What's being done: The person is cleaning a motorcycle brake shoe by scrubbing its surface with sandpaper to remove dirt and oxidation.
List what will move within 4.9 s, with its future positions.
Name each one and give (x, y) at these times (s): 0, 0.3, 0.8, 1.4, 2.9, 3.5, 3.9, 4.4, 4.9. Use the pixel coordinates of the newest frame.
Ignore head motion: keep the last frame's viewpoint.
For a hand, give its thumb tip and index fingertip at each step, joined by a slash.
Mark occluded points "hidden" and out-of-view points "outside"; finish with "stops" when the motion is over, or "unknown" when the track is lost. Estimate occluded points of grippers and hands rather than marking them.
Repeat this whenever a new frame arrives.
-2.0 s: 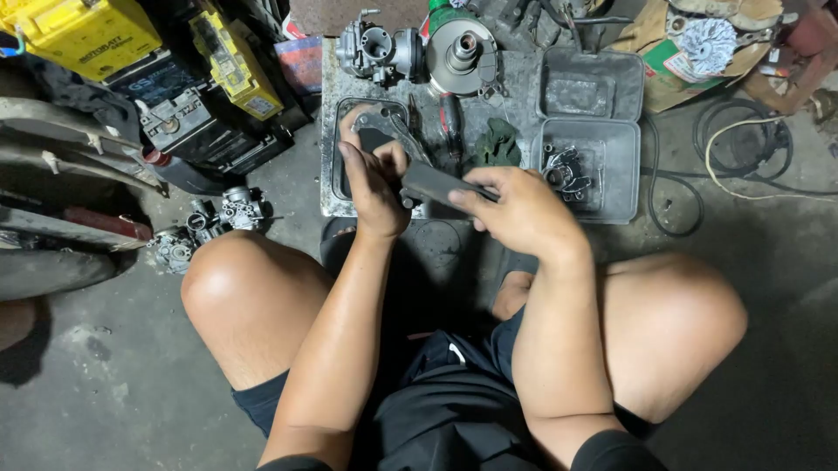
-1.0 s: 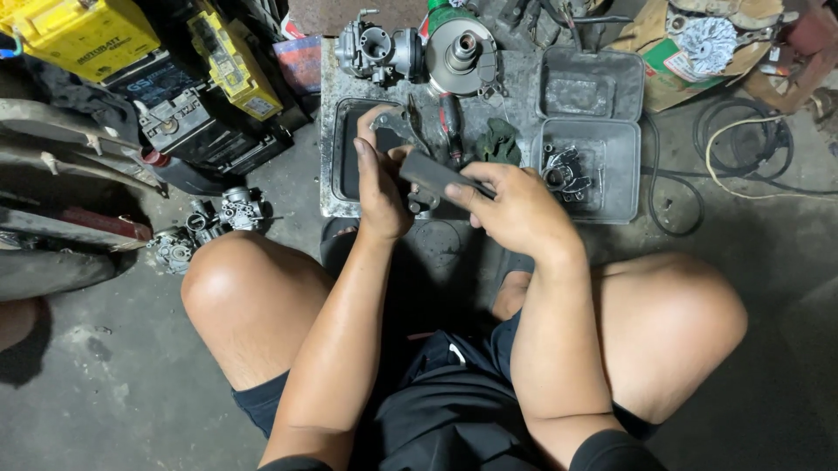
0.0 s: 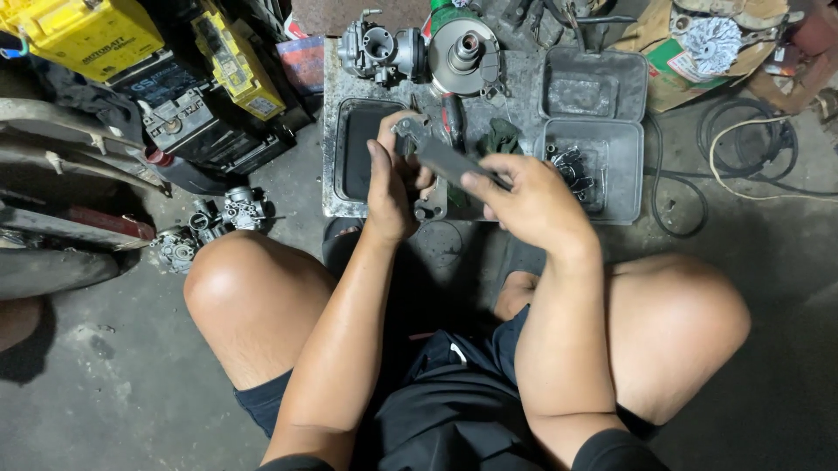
dark flat wire brush: (460, 167) (461, 161) (474, 152) (489, 162) (479, 151) (483, 175) (486, 163) (497, 153) (477, 159)
curved metal brake bracket: (419, 136) (450, 184) (456, 183) (465, 188) (467, 187) (463, 193) (464, 187) (464, 182) (458, 182)
left hand: (362, 137)/(410, 113) (389, 140)/(438, 121) (396, 144)/(442, 127) (414, 147)/(463, 132) (425, 146)/(468, 128) (413, 137)/(470, 135) (409, 139)/(463, 134) (400, 136)/(460, 130) (389, 134)/(449, 125)
right hand: (469, 183)/(474, 183) (474, 174)/(476, 179) (482, 163)/(482, 170) (503, 175)/(499, 177) (486, 162)/(486, 167) (497, 189)/(495, 187) (500, 176)/(499, 179) (508, 168)/(503, 174) (489, 171)/(487, 179)

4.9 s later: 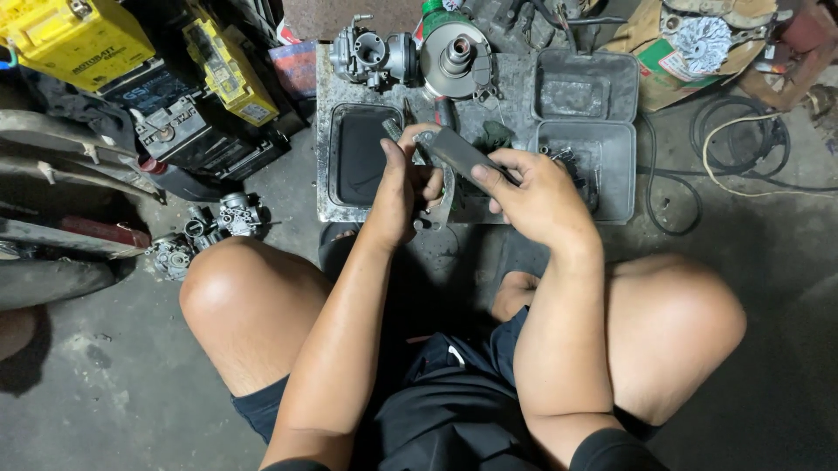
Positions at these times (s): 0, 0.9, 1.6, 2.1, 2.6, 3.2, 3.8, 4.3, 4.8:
dark flat wire brush: (469, 160) (444, 182) (427, 185) (426, 184) (427, 178) (437, 178) (463, 175) (478, 155) (471, 154)
curved metal brake bracket: (449, 183) (411, 145) (390, 145) (392, 144) (397, 139) (407, 142) (443, 190) (458, 187) (462, 187)
left hand: (379, 136)/(440, 126) (333, 133)/(379, 97) (307, 155)/(327, 109) (314, 154)/(336, 111) (322, 149)/(347, 105) (337, 140)/(375, 103) (379, 138)/(425, 113) (406, 155)/(444, 132) (423, 162)/(460, 134)
right hand: (481, 172)/(479, 180) (455, 196)/(453, 203) (441, 199)/(438, 205) (438, 195)/(437, 202) (438, 192)/(437, 197) (446, 189)/(451, 189) (475, 187)/(474, 185) (488, 167)/(485, 174) (480, 166)/(478, 166)

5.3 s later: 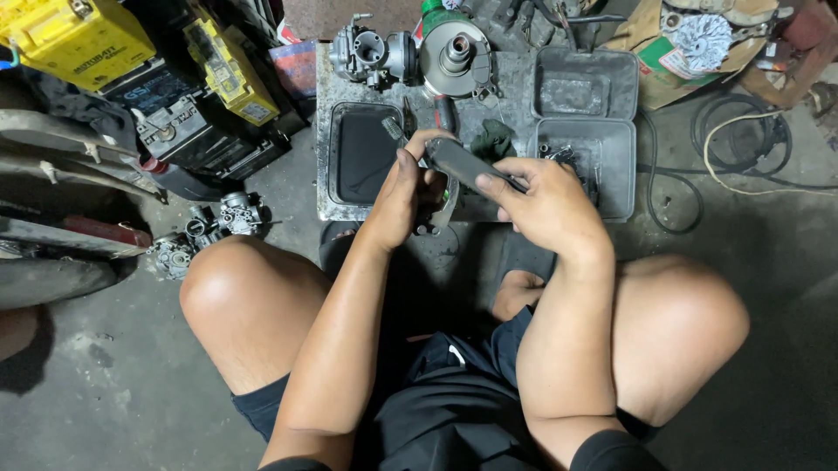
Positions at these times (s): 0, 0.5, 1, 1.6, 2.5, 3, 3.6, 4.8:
dark flat wire brush: (473, 169) (473, 178) (469, 177) (460, 166) (473, 158) (473, 155) (470, 151) (489, 126)
curved metal brake bracket: (453, 190) (445, 193) (440, 190) (430, 189) (439, 186) (450, 189) (443, 190) (442, 196)
left hand: (402, 142)/(453, 130) (380, 141)/(445, 126) (356, 142)/(432, 123) (348, 139)/(427, 119) (355, 140)/(437, 119) (378, 143)/(449, 132) (360, 141)/(445, 126) (346, 142)/(456, 129)
right hand: (487, 183)/(485, 185) (482, 187)/(487, 183) (479, 183)/(474, 193) (472, 177)/(470, 184) (482, 165)/(477, 166) (481, 163)/(476, 156) (477, 162)/(480, 159) (493, 134)/(493, 142)

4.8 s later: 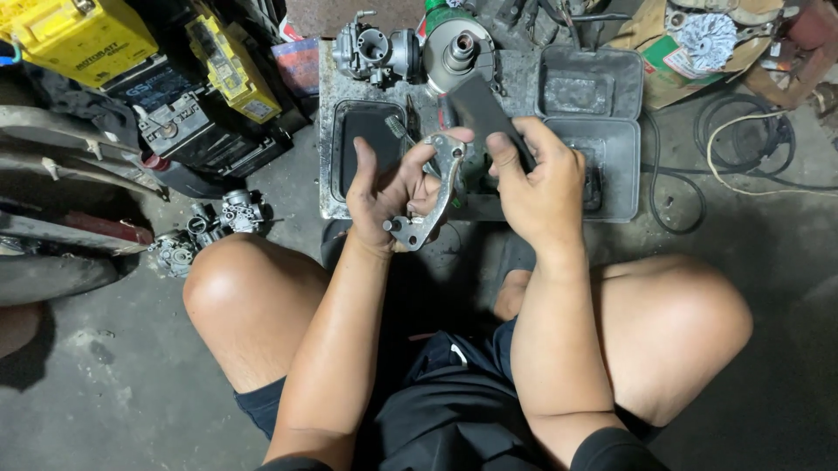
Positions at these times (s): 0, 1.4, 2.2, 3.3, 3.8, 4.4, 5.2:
dark flat wire brush: (492, 123) (549, 116) (511, 137) (452, 155) (447, 189) (437, 192) (452, 158)
curved metal brake bracket: (444, 194) (441, 209) (427, 195) (413, 193) (407, 207) (416, 161) (410, 185)
left hand: (348, 139)/(458, 126) (343, 147)/(470, 148) (339, 131)/(453, 153) (322, 134)/(437, 119) (322, 132)/(441, 118) (321, 135)/(446, 110) (319, 130)/(436, 132)
right hand: (496, 131)/(496, 140) (492, 146)/(510, 113) (493, 162)/(485, 160) (448, 160)/(457, 158) (446, 192)/(453, 193) (429, 199)/(463, 209) (451, 165)/(474, 194)

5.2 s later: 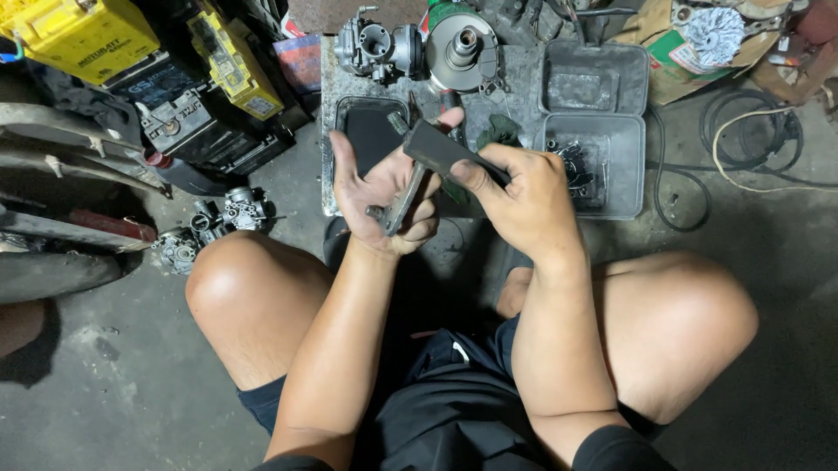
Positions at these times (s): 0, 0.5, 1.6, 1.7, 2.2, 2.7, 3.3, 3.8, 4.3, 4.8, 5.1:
dark flat wire brush: (454, 156) (443, 189) (461, 178) (463, 177) (512, 165) (457, 153) (445, 166) (437, 185) (442, 181) (446, 175) (442, 172)
curved metal brake bracket: (412, 183) (419, 155) (422, 193) (422, 187) (421, 177) (419, 179) (418, 184) (418, 155) (408, 199) stops
left hand: (321, 127)/(439, 130) (324, 130)/(447, 109) (328, 131)/(454, 125) (330, 131)/(456, 118) (328, 132)/(457, 107) (323, 131)/(446, 112) (326, 128)/(420, 146) (327, 139)/(446, 112) (324, 136)/(430, 122) (329, 135)/(429, 131) (326, 133)/(429, 124)
right hand: (453, 164)/(477, 193) (439, 191)/(463, 207) (470, 170)/(491, 217) (478, 163)/(496, 219) (553, 131)/(489, 201) (465, 167)/(471, 151) (448, 176)/(475, 198) (434, 189)/(459, 218) (440, 190)/(470, 213) (445, 181)/(470, 212) (440, 183)/(465, 206)

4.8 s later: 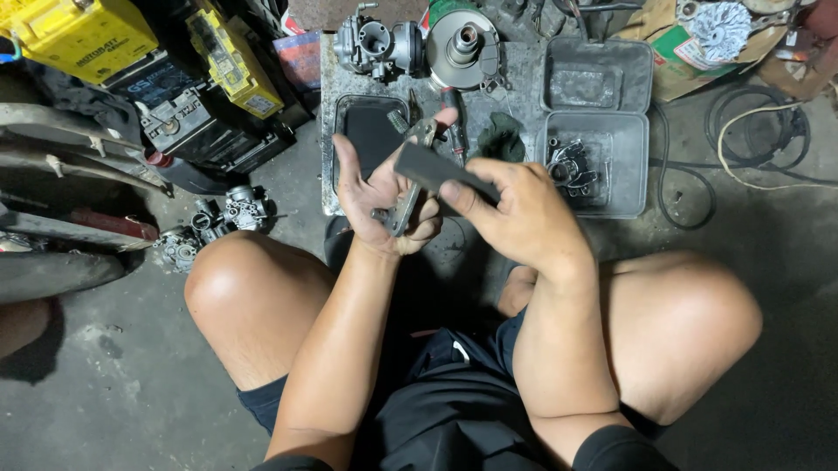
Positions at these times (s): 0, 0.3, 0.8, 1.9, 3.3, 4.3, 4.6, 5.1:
dark flat wire brush: (444, 174) (440, 171) (436, 177) (444, 172) (444, 172) (439, 185) (447, 191) (455, 177)
curved metal brake bracket: (412, 192) (407, 192) (404, 194) (411, 192) (412, 193) (403, 202) (408, 209) (422, 197)
left hand: (325, 134)/(425, 129) (323, 132)/(425, 122) (320, 134)/(440, 114) (325, 136)/(440, 113) (324, 135)/(422, 119) (320, 138)/(446, 108) (327, 140)/(447, 111) (329, 138)/(439, 122)
right hand: (443, 179)/(469, 211) (437, 182)/(463, 204) (434, 184)/(457, 207) (442, 183)/(464, 202) (441, 185)/(468, 207) (436, 196)/(465, 214) (445, 206)/(473, 225) (453, 187)/(480, 215)

